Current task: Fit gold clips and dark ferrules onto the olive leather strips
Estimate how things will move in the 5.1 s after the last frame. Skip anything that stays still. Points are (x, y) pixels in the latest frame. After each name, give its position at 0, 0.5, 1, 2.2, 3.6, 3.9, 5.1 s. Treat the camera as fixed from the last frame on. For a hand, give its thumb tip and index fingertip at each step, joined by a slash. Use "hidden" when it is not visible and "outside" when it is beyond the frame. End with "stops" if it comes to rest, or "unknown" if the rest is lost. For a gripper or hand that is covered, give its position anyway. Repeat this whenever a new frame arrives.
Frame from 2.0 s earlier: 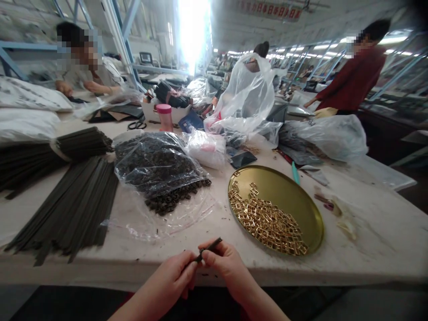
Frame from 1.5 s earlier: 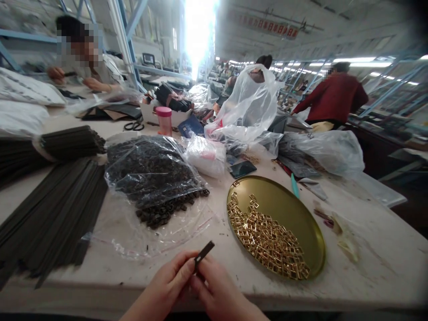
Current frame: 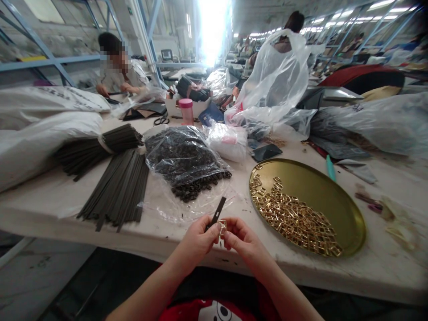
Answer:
olive leather strip: (215, 218) (215, 218) (215, 220) (213, 222) (221, 227) (219, 229) (221, 231)
left hand: (223, 223)/(220, 231) (223, 224)/(223, 230) (224, 228)/(225, 232) (224, 228)/(224, 231) (221, 232)/(223, 233) (223, 231)/(223, 236) (226, 234)/(224, 243)
right hand: (224, 233)/(220, 225) (223, 229)/(221, 224) (222, 240)/(221, 230) (230, 235)/(224, 226) (224, 232)/(224, 236) (225, 233)/(225, 236) (228, 231)/(228, 237)

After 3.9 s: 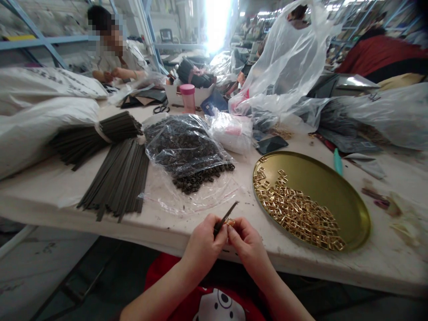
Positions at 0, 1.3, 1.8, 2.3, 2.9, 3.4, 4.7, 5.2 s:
olive leather strip: (222, 222) (223, 224) (224, 225) (225, 226) (223, 220) (223, 220) (226, 233) (226, 239)
gold buckle clip: (229, 222) (228, 226) (228, 229) (228, 232) (228, 229) (237, 215) (226, 229) (225, 235)

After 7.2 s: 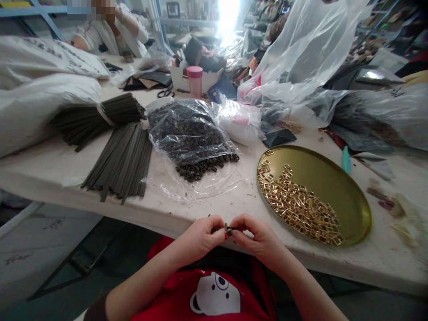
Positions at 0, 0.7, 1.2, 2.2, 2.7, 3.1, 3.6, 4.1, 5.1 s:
olive leather strip: (230, 230) (226, 224) (230, 228) (224, 205) (224, 210) (218, 208) (220, 197) (219, 200) (223, 213)
gold buckle clip: (227, 230) (226, 220) (233, 226) (227, 205) (226, 209) (221, 207) (222, 197) (223, 201) (225, 210)
dark ferrule loop: hidden hidden hidden hidden (231, 158) (235, 167) (225, 196) (221, 199) (226, 214)
left hand: (227, 232)/(225, 239) (226, 225)/(229, 228) (230, 234)/(236, 215) (227, 202)/(225, 213) (227, 208)/(225, 217) (222, 208)/(221, 215) (220, 196)/(219, 207) (220, 201)/(220, 211) (222, 217)/(228, 199)
right hand: (233, 232)/(230, 232) (232, 230)/(225, 224) (234, 221)/(234, 215) (234, 157)/(235, 156) (233, 162)/(231, 161) (236, 170)/(233, 169) (224, 195)/(229, 200) (223, 196)/(225, 203) (228, 207)/(222, 206)

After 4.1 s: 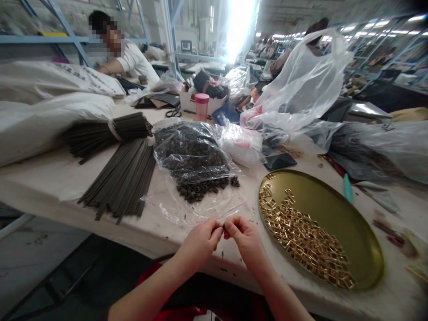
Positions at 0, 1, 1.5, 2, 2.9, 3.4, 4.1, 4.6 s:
olive leather strip: (221, 227) (225, 242) (220, 249) (223, 247) (224, 268) (222, 271) (226, 280) (215, 228)
gold buckle clip: (226, 230) (228, 241) hidden hidden hidden hidden hidden (243, 228)
dark ferrule loop: (224, 227) (229, 245) (225, 246) (228, 247) (228, 269) (225, 272) (230, 282) (239, 228)
left hand: (223, 228)/(222, 239) (224, 249)/(231, 227) (225, 242)/(218, 219) (228, 254)/(229, 250) (223, 271)/(224, 268) (227, 277)/(224, 277) (231, 286)/(227, 290) (220, 236)/(222, 231)
right hand: (226, 223)/(227, 232) (231, 237)/(225, 234) (227, 246)/(219, 239) (232, 245)/(223, 237) (231, 258)/(232, 267) (228, 270)/(229, 273) (233, 279)/(227, 276) (245, 225)/(239, 224)

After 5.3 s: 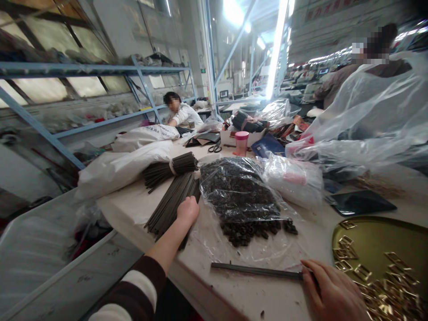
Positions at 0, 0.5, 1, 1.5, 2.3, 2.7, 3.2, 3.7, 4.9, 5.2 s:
dark ferrule loop: (300, 276) (305, 276) (309, 275) stops
olive leather strip: hidden (266, 281) outside outside outside outside outside outside (274, 272) (278, 281)
left hand: (199, 204)/(196, 200) (238, 299)/(251, 299) outside outside outside outside outside outside (277, 280)/(271, 283) (281, 289)/(276, 293)
right hand: (305, 275)/(303, 264) (334, 295)/(305, 276) outside/(300, 320) (309, 316)/(299, 301) outside outside outside outside (294, 230)/(298, 234) (298, 237)/(302, 239)

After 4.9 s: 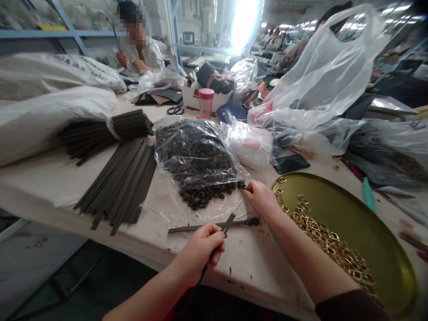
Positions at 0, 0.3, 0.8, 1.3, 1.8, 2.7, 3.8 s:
olive leather strip: (224, 228) (227, 234) (240, 248) (237, 252) (232, 250) (236, 260) (238, 243)
dark ferrule loop: (243, 186) (245, 192) (256, 223) (252, 239) (244, 241) (242, 262) hidden
left hand: (226, 234)/(220, 237) (228, 240)/(224, 244) (237, 255)/(236, 260) (233, 257)/(231, 266) (224, 256)/(224, 265) (236, 261)/(236, 275) (240, 249)/(236, 258)
right hand: (244, 190)/(246, 193) (246, 195)/(249, 196) (261, 222)/(251, 208) (258, 232)/(253, 239) (252, 243)/(248, 241) (244, 265)/(240, 260) (275, 200)/(278, 198)

